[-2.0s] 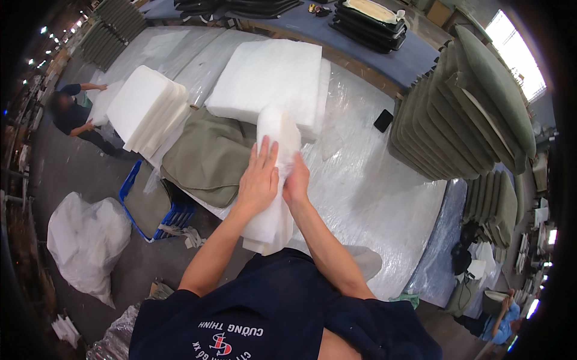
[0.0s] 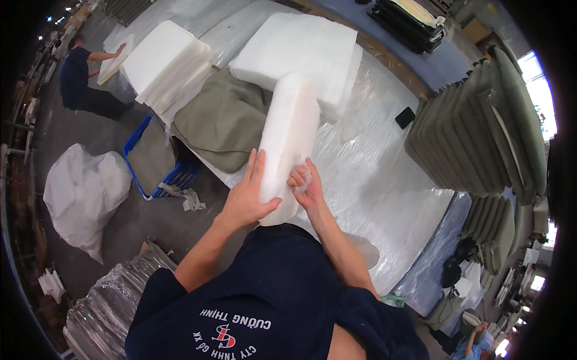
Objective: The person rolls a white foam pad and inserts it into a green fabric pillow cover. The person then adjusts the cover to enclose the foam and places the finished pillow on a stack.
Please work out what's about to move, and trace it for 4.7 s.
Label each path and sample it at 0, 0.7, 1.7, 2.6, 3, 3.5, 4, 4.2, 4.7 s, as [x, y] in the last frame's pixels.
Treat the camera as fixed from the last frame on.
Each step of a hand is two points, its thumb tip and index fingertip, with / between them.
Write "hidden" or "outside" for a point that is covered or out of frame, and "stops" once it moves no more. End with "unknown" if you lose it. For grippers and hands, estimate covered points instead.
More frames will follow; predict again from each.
left hand: [279, 205]/[258, 153] [271, 206]/[269, 156] [280, 216]/[279, 174] [265, 172]/[250, 140] [274, 175]/[258, 142] [277, 175]/[260, 143] stops
right hand: [301, 159]/[289, 169] [287, 169]/[273, 166] [283, 213]/[281, 218] [390, 251]/[400, 247] [373, 288]/[379, 287] [383, 285]/[394, 283] [368, 264]/[378, 263] stops

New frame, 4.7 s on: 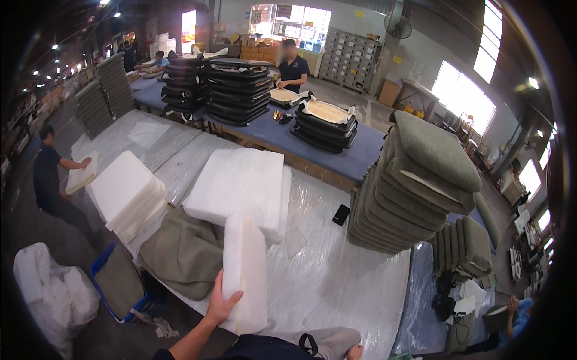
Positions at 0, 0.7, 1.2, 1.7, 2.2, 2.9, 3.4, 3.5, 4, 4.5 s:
white foam pad wrapped in batting: [245, 273] [292, 274] [275, 285] [263, 300] [283, 275] [271, 274] [288, 299] [285, 298] [287, 302] [290, 297]
left hand: [241, 293]/[224, 270] [268, 301]/[269, 291] [220, 262]/[218, 257] [210, 271]/[225, 269] [213, 211]/[228, 210] [292, 292]/[296, 273] [257, 269]/[255, 253] [256, 261]/[253, 244] [270, 254]/[272, 249] [278, 251]/[277, 248]
right hand: [353, 343]/[360, 340] [305, 230]/[318, 233] [288, 280]/[306, 265] [284, 320]/[298, 297] [323, 322]/[330, 309] [304, 302]/[304, 286] [308, 324]/[310, 311] [308, 316]/[308, 306] [300, 298]/[303, 293] [275, 273]/[288, 273]

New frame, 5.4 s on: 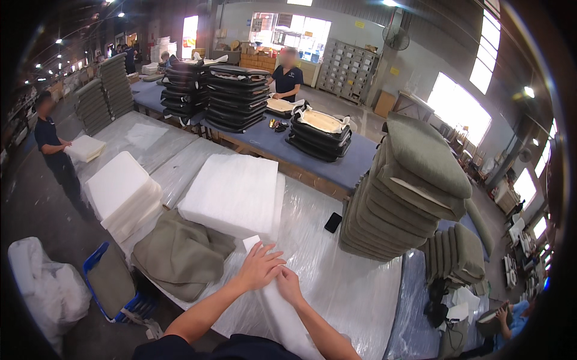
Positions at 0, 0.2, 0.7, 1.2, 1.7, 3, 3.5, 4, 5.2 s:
white foam pad wrapped in batting: [278, 301] [278, 300] [278, 305] [281, 301] [278, 302] [286, 300] [293, 299] [292, 302] [304, 290]
left hand: [279, 268]/[283, 263] [279, 268]/[282, 264] [280, 269]/[282, 265] [281, 269]/[281, 267] [279, 269]/[280, 267] [291, 274]/[282, 266] [310, 276]/[308, 275] [306, 285]/[291, 283] [320, 294]/[326, 281]
right hand: [276, 269]/[271, 270] [275, 269]/[271, 271] [276, 269]/[270, 270] [283, 269]/[278, 275] [281, 269]/[277, 276] [290, 278]/[285, 285] [293, 282]/[290, 285] [326, 304]/[315, 307] [326, 292]/[313, 296]

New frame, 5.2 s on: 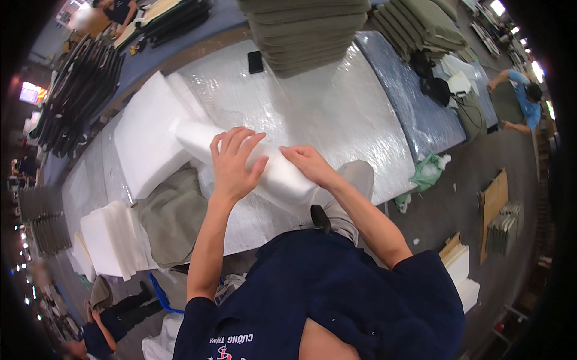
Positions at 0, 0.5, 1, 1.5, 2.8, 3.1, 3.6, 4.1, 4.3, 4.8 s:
white foam pad wrapped in batting: [254, 169] [201, 175] [195, 184] [182, 193] [180, 183] [184, 189] [182, 187] [183, 197] [175, 206] [177, 209]
left hand: [271, 162]/[265, 142] [201, 166]/[173, 143] [208, 175]/[164, 154] [185, 195]/[165, 181] [196, 190]/[176, 173] [191, 187]/[175, 173] [168, 203]/[159, 191] [169, 214]/[162, 200] [167, 224]/[158, 213] [160, 225]/[152, 215]
right hand: [282, 149]/[276, 162] [206, 146]/[204, 150] [185, 168]/[190, 161] [183, 187]/[195, 188] [175, 172]/[190, 168] [185, 162]/[187, 168] [176, 184]/[170, 188] [156, 203]/[175, 198] [163, 203]/[165, 209] [167, 190]/[163, 199]

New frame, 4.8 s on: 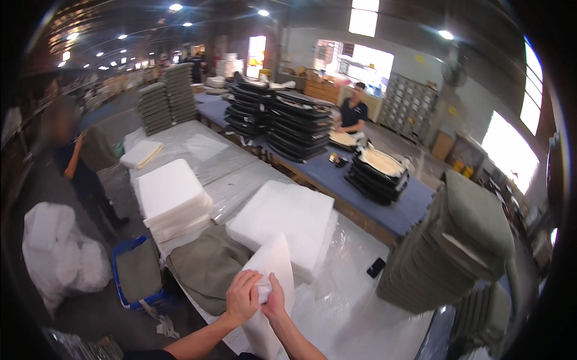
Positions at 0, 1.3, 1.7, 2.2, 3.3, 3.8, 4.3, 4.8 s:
white foam pad wrapped in batting: [268, 292] [276, 293] [271, 295] [271, 293] [296, 302] [307, 314] [306, 300] [313, 336]
left hand: [255, 287]/[260, 277] [263, 287]/[270, 278] [254, 289]/[260, 282] [252, 270]/[256, 260] [311, 263]/[316, 252] [327, 309]/[330, 294] [311, 287]/[311, 280] [280, 305]/[285, 304]
right hand: [273, 275]/[262, 273] [264, 301]/[266, 305] [283, 295]/[279, 296] [349, 348]/[355, 339] outside [299, 351]/[327, 339] [331, 342]/[343, 333] [345, 352]/[354, 338]

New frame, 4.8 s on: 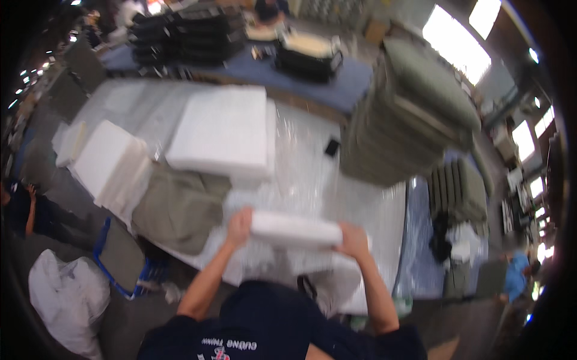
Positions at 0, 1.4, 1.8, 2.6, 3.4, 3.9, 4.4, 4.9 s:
white foam pad wrapped in batting: [294, 236] [300, 221] [303, 227] [289, 232] stops
green fabric pillow cover: [179, 207] [179, 207] [179, 207] [180, 207] [184, 204] [187, 206] [227, 207] [344, 239]
left hand: [246, 215]/[250, 211] [250, 187]/[248, 184] [260, 173]/[252, 169] [197, 238]/[197, 240] [206, 220]/[211, 228] [186, 174]/[190, 197] [205, 158]/[203, 137] [306, 251]/[294, 231]
right hand: [332, 244]/[335, 226] [365, 221]/[357, 216] [370, 219]/[367, 218] [346, 269]/[345, 268] [331, 269]/[331, 269] [286, 236]/[296, 216] [269, 250]/[264, 246] [312, 228]/[313, 215]

